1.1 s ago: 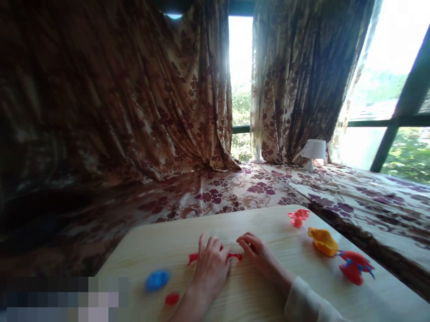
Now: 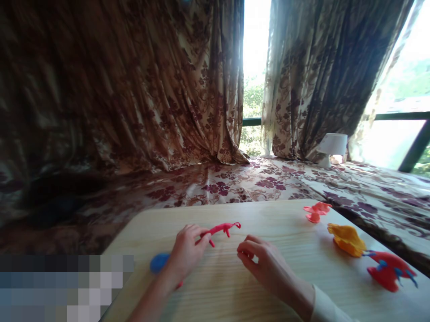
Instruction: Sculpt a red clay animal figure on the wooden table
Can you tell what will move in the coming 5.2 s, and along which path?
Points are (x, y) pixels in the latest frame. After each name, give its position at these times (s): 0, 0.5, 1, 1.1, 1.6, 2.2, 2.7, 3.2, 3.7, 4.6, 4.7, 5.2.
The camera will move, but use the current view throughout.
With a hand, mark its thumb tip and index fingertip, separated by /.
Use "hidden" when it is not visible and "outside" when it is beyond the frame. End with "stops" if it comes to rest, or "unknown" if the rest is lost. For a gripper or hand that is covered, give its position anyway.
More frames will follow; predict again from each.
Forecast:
red clay animal figure with legs: (215, 230) (221, 232) (230, 239) (230, 240) (228, 247) (230, 250) (232, 247) (229, 238) (228, 246) (226, 248) (226, 247) (230, 244)
left hand: (210, 234)/(214, 237) (214, 233)/(218, 240) (222, 240)/(228, 236) (220, 239)/(227, 236) (221, 240)/(230, 245) (226, 247)/(232, 259) (232, 245)/(237, 257) (226, 241)/(228, 245) (223, 246)/(229, 244) stops
right hand: (243, 250)/(241, 258) (254, 237)/(254, 212) (250, 241)/(246, 221) (250, 241)/(246, 225) (251, 239)/(245, 238) (253, 242)/(248, 236) (250, 239)/(249, 243) (259, 225)/(253, 225) (259, 232)/(253, 232) (253, 248)/(256, 254) (255, 247)/(255, 254) (254, 231)/(252, 235)

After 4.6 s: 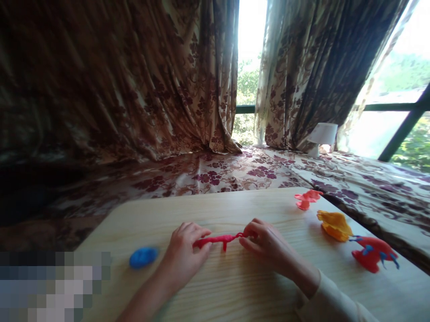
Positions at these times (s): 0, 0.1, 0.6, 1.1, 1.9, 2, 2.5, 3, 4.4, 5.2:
red clay animal figure with legs: (214, 240) (214, 238) (217, 235) (217, 237) (214, 239) (214, 239) (211, 243) (212, 223) (219, 227) (218, 228)
left hand: (211, 242)/(214, 237) (210, 241)/(215, 241) (210, 240)/(216, 238) (210, 240)/(216, 239) (207, 239)/(212, 238) (207, 239)/(212, 237) (193, 221)/(198, 220) (185, 214)/(193, 212) (203, 225)/(212, 232) (217, 237)/(222, 232)
right hand: (242, 237)/(245, 243) (244, 236)/(244, 244) (244, 221)/(241, 224) (243, 226)/(239, 226) (245, 227)/(241, 229) (246, 227)/(242, 230) (245, 223)/(240, 226) (218, 231)/(212, 232) (224, 234)/(216, 230) (225, 234)/(217, 232)

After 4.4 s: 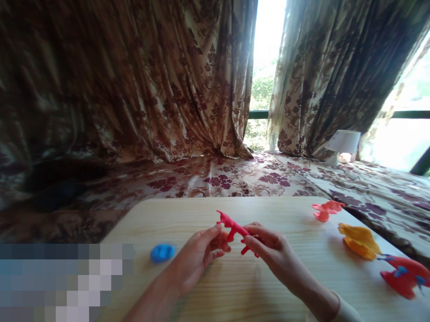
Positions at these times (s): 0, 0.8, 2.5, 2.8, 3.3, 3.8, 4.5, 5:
red clay animal figure with legs: (239, 230) (238, 230) (234, 257) stops
small red clay piece: (180, 274) (180, 274) (180, 274) (176, 276) (231, 238) (246, 235) (253, 241) (242, 239)
left hand: (222, 226)/(230, 234) (235, 239)/(239, 235) unknown
right hand: (243, 237)/(234, 233) (243, 237)/(235, 235) (254, 233)/(249, 238) (255, 234)/(248, 235) (246, 250)/(236, 233) (250, 242)/(240, 236) (249, 245)/(244, 242) (250, 248)/(246, 243)

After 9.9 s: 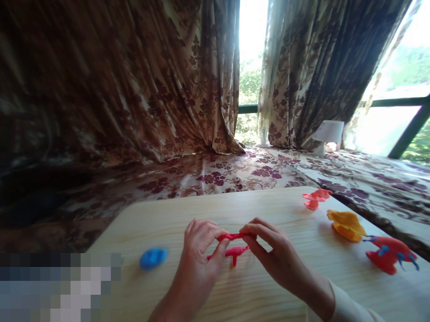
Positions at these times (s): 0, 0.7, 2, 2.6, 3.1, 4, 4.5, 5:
right hand: (245, 239)/(239, 238) (244, 240)/(239, 240) (245, 235)/(241, 235) (244, 238)/(241, 238) (241, 244)/(236, 244) (241, 244)/(235, 241) (238, 244)/(236, 250) (242, 240)/(238, 243)

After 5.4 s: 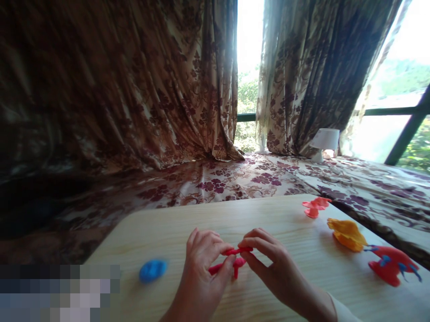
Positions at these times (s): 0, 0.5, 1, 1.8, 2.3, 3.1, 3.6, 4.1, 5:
right hand: (242, 254)/(238, 256) (243, 252)/(235, 251) (243, 251)/(236, 251) (243, 255)/(238, 244) (244, 255)/(239, 250) (246, 253)/(241, 245) (243, 255)/(235, 251) stops

